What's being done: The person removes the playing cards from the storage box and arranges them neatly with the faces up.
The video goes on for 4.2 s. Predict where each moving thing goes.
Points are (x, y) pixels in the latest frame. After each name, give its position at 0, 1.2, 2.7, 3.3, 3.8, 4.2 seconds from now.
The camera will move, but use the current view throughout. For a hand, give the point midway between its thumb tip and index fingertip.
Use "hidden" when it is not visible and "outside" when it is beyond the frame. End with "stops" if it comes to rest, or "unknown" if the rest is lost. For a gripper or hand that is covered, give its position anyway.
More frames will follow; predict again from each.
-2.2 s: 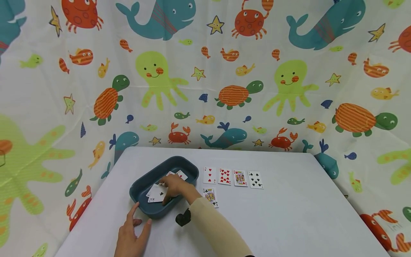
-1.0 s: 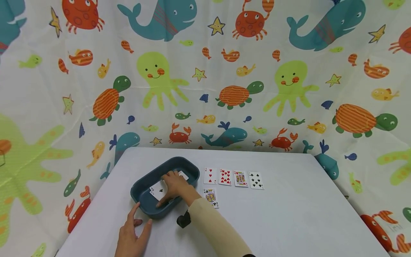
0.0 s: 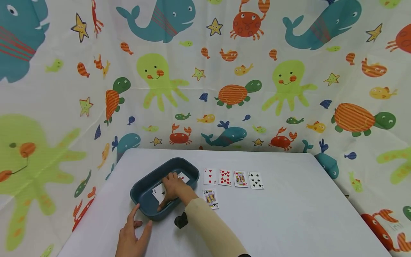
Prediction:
ace of clubs card: (161, 192) (160, 185) (206, 199) (221, 198) stops
right hand: (156, 195) (153, 185) (199, 199) (214, 199) (217, 199) (218, 199)

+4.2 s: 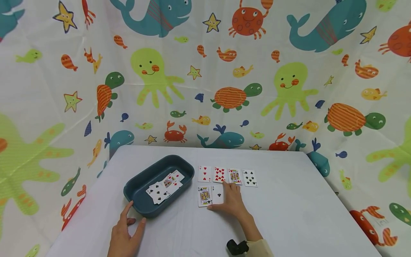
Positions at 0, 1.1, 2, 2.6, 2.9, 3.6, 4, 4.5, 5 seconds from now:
right hand: (212, 196) (213, 197) (203, 185) (176, 179) (165, 182) (155, 187) (151, 190) (151, 194) (150, 195)

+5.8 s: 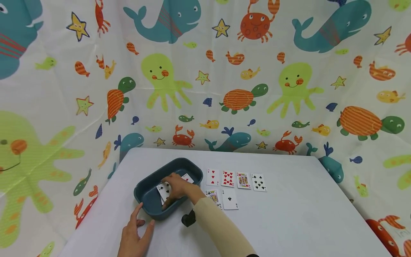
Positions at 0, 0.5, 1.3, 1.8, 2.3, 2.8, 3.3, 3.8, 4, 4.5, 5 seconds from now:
five of spades card: (165, 191) (167, 187) (175, 188) (192, 193) (211, 197) (229, 200) (243, 200) (247, 199) (247, 199) (247, 198) (250, 201)
right hand: (157, 195) (159, 190) (166, 190) (183, 193) (201, 198) (221, 201) (235, 201) (239, 202) (239, 201) (238, 198) (208, 186)

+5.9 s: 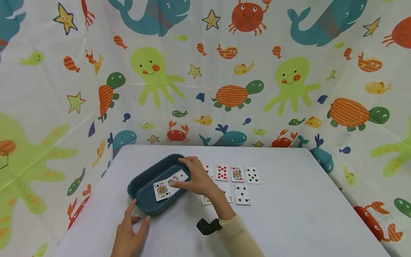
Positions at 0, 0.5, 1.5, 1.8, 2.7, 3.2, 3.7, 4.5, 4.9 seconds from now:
right hand: (171, 172) (162, 176) (152, 185) (151, 187) (150, 192) (151, 193) (152, 195) (152, 195) (149, 192)

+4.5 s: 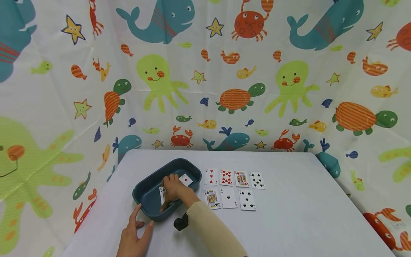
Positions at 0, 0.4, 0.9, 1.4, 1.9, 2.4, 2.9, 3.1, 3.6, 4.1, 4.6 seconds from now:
queen of spades card: (164, 195) (163, 192) (163, 189) (167, 188) (171, 187) (184, 194) (200, 199) (208, 201) (231, 204) (250, 203) (263, 200)
right hand: (157, 199) (154, 196) (153, 192) (157, 190) (161, 190) (174, 197) (190, 202) (198, 204) (222, 206) (242, 205) (255, 202)

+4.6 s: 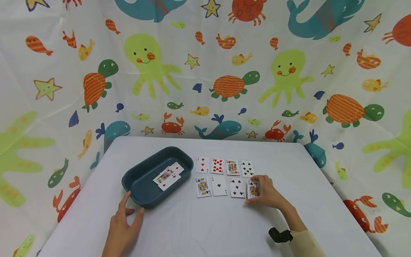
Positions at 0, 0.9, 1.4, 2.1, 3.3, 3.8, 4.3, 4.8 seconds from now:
right hand: (246, 191) (245, 191) (242, 188) (229, 186) (189, 184) (178, 175) (165, 170) (156, 170)

